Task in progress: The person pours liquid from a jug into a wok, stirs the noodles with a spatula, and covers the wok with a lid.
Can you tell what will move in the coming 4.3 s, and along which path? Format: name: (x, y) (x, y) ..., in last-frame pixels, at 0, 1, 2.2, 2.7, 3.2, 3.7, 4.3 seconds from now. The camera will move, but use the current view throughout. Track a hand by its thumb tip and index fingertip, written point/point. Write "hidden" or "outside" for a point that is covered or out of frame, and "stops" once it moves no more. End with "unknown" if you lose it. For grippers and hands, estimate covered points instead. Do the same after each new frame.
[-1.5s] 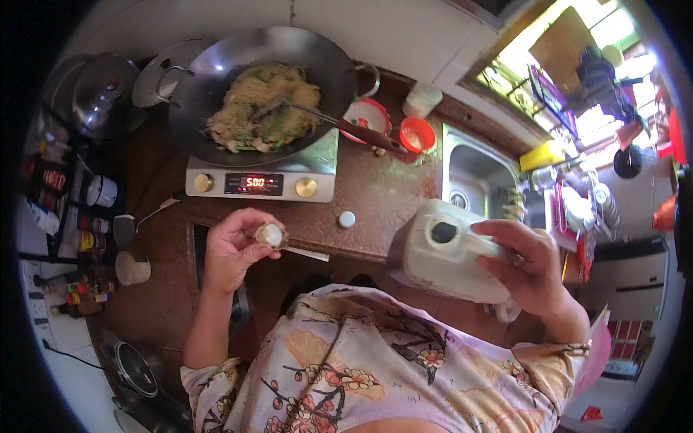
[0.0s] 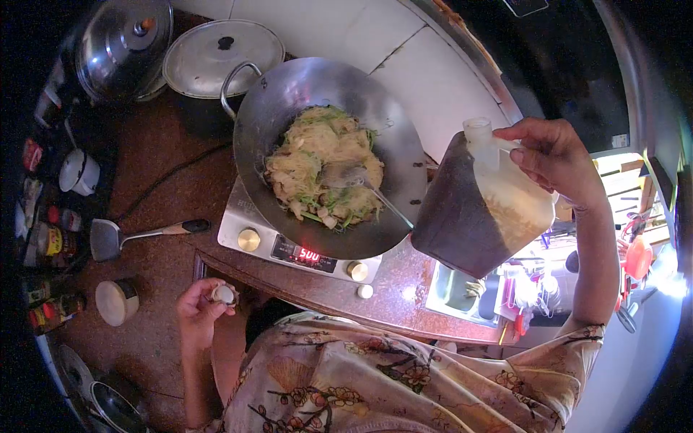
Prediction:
translucent plastic jug: (482, 206) (464, 182) (496, 280) (459, 382) (449, 394) (455, 381) (453, 366)
small white inner stopper: (223, 294) (213, 288) (273, 335) (460, 391) (446, 394) (446, 374) (452, 357)
stained plastic film scrap: (232, 300) (221, 293) (279, 339) (466, 389) (451, 393) (449, 375) (455, 359)
left hand: (224, 304)/(220, 284) (213, 298)/(209, 278) (275, 348)/(271, 320) (449, 398)/(471, 383) (440, 401)/(449, 394) (436, 381)/(447, 378) (449, 361)/(460, 348)
right hand: (512, 156)/(499, 140) (484, 127)/(476, 118) (558, 273)/(559, 251) (476, 375)/(478, 365) (458, 389)/(462, 382) (459, 380)/(469, 376) (456, 369)/(466, 368)

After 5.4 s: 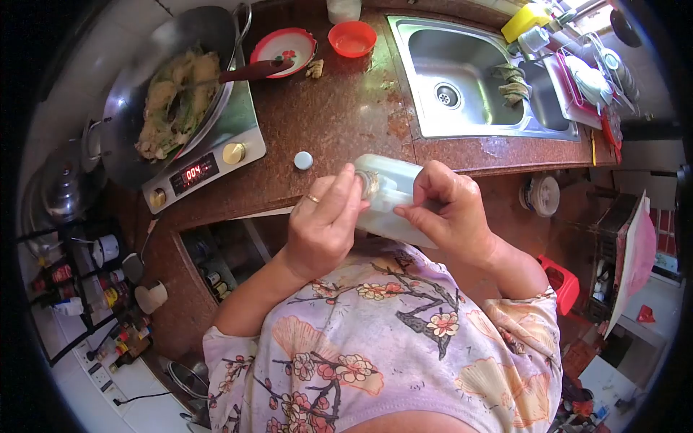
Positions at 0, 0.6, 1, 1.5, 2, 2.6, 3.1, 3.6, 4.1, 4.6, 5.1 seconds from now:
translucent plastic jug: (388, 198) (397, 217) (381, 195) (364, 185) (369, 174) (370, 179) (369, 180) (365, 185) (367, 175) (368, 173) (367, 169)
white screw cap: (303, 160) (302, 154) (302, 149) (336, 157) (335, 157) (334, 156) (333, 156) (329, 149) (338, 151) (329, 152) (314, 145)
small white inner stopper: (363, 184) (410, 187) (381, 157) hidden hidden hidden hidden hidden hidden hidden hidden
left hand: (360, 201)/(362, 179) (308, 165)/(307, 145) (301, 163)/(287, 141) (341, 179)/(331, 138) (341, 170)/(335, 137) (329, 182)/(356, 158) (338, 169)/(333, 140) (326, 172)/(353, 143) (339, 164)/(340, 135) (335, 164)/(330, 135) (316, 144)/(323, 130)
right hand: (400, 211)/(428, 205) (440, 218)/(468, 215) (419, 188)/(449, 183) (375, 178)/(397, 167) (378, 175)/(399, 164) (379, 176)/(393, 162) (378, 174)/(393, 163) (377, 172)/(396, 161) stops

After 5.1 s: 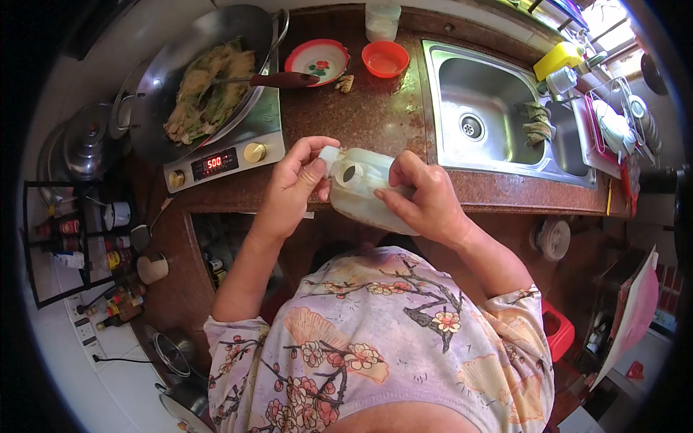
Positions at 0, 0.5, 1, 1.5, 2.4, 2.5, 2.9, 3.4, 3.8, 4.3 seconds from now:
translucent plastic jug: (368, 192) (368, 191) (372, 188) (373, 166) (385, 153) stops
white screw cap: (328, 159) (345, 168) (354, 167) (309, 135) (319, 171) (320, 170) (314, 175) (293, 190) (299, 198) (298, 149)
small white inner stopper: hidden hidden hidden (309, 135) (325, 153) (327, 156) (335, 166) (313, 167) (312, 176) (324, 147)
stained plastic film scrap: hidden hidden hidden (317, 141) (332, 154) (334, 156) (343, 163) (318, 184) (330, 194) (419, 180)
left hand: (328, 160)/(337, 147) (349, 178)/(346, 147) (353, 175)/(351, 147) (289, 128)/(317, 119) (300, 165)/(328, 156) (302, 162)/(328, 156) (300, 164)/(321, 152) (316, 183)/(313, 178) (301, 188)/(310, 178) (309, 143)/(313, 132)
right hand: (383, 192)/(402, 182) (384, 189)/(403, 179) (385, 185)/(406, 175) (384, 159)/(402, 147) (342, 163)/(348, 153) (341, 165)/(347, 155) (358, 162)/(363, 154) (342, 191)/(345, 187) (351, 195)/(356, 192) (437, 185)/(432, 187)

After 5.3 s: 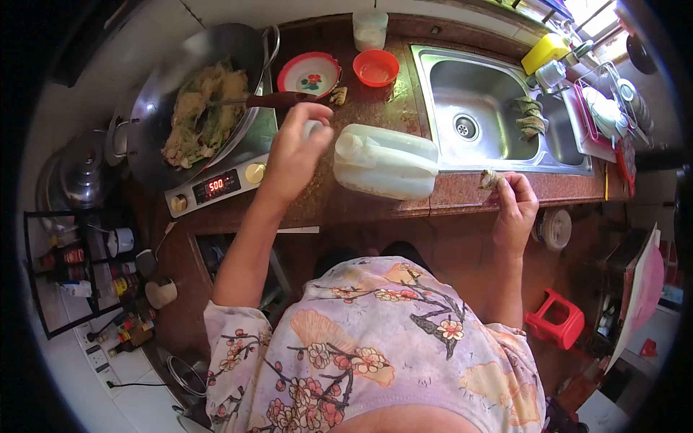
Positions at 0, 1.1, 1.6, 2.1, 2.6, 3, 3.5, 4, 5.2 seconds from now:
translucent plastic jug: (387, 162) (387, 162) (387, 162) (387, 162) (387, 162) (387, 162) (387, 162) (387, 162) (379, 175)
white screw cap: (313, 130) hidden hidden (385, 149) (352, 147) (349, 143) (346, 142) hidden hidden
stained plastic film scrap: (489, 181) (563, 253) hidden hidden hidden hidden hidden hidden hidden
left hand: (326, 138)/(332, 123) (362, 156)/(372, 129) (359, 149)/(363, 125) (378, 174)/(395, 127) (342, 158)/(363, 134) (349, 158)/(345, 131) (346, 158)/(338, 133) (357, 157)/(339, 136) (336, 190)/(343, 158)
right hand: (502, 178)/(498, 182) (563, 257)/(563, 260) (491, 266)/(491, 267) (465, 273)/(465, 275) (465, 258)/(465, 256) (473, 245)/(473, 243) (471, 246)/(471, 243) (471, 246)/(471, 244) (397, 164)/(382, 148)

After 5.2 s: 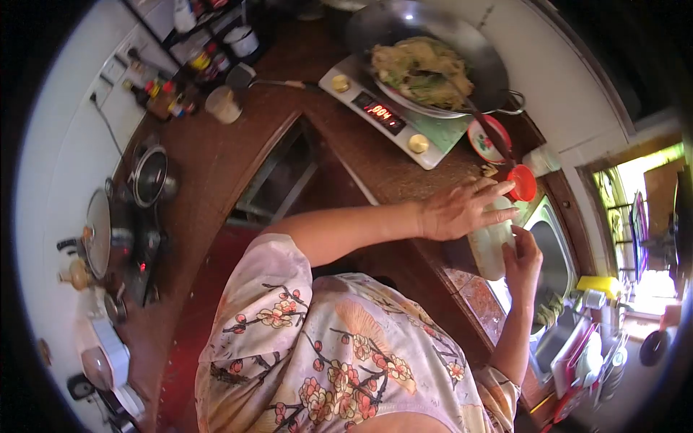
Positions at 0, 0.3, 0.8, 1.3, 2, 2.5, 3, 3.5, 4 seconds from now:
translucent plastic jug: (487, 240) (473, 244) (345, 272) (294, 212) hidden hidden hidden hidden hidden
white screw cap: hidden (484, 209) (324, 243) hidden hidden hidden hidden hidden hidden
red cabinet door: (344, 179) (344, 179) (344, 179) (344, 179) (344, 179) (344, 179) (344, 179) (326, 183) (269, 183)
left hand: (479, 220)/(513, 213) (323, 256)/(322, 226) (197, 262)/(185, 245) (205, 254)/(195, 234) (208, 270)/(194, 247) (207, 256)/(197, 239) (206, 253)/(195, 233) (206, 258)/(193, 235) (206, 259)/(194, 235)
right hand: (509, 247)/(512, 231) (495, 239)/(498, 233) (342, 268)/(348, 256) (279, 214)/(281, 209) (300, 213)/(303, 209) (314, 219)/(318, 215) (376, 244)/(383, 240) (337, 245)/(346, 234) (245, 240)/(245, 220)

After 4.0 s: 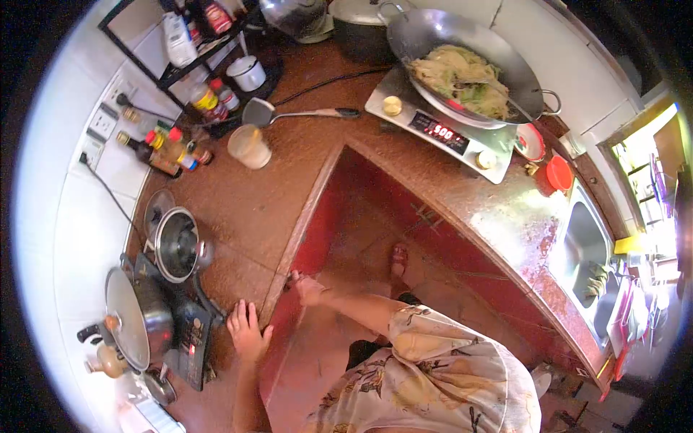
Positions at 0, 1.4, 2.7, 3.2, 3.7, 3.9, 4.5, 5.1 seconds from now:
metal spatula with dark red handle: (518, 108) (537, 119) (499, 92) (483, 87) (541, 80) (546, 89) (520, 70) (554, 95)
noodles with green vegetables: (460, 81) (460, 81) (454, 66) (453, 62) (450, 65) (457, 80) (455, 68) (450, 78)
left hand: (270, 327)/(250, 304) (383, 7)/(372, 1) (388, 6)/(390, 6) stops
right hand: (301, 293)/(295, 271) (577, 139)/(552, 113) (512, 99)/(503, 80) (501, 93)/(494, 77) (557, 70)/(567, 74) (551, 80)/(562, 84) (525, 57)/(539, 72) (563, 88)/(578, 93)

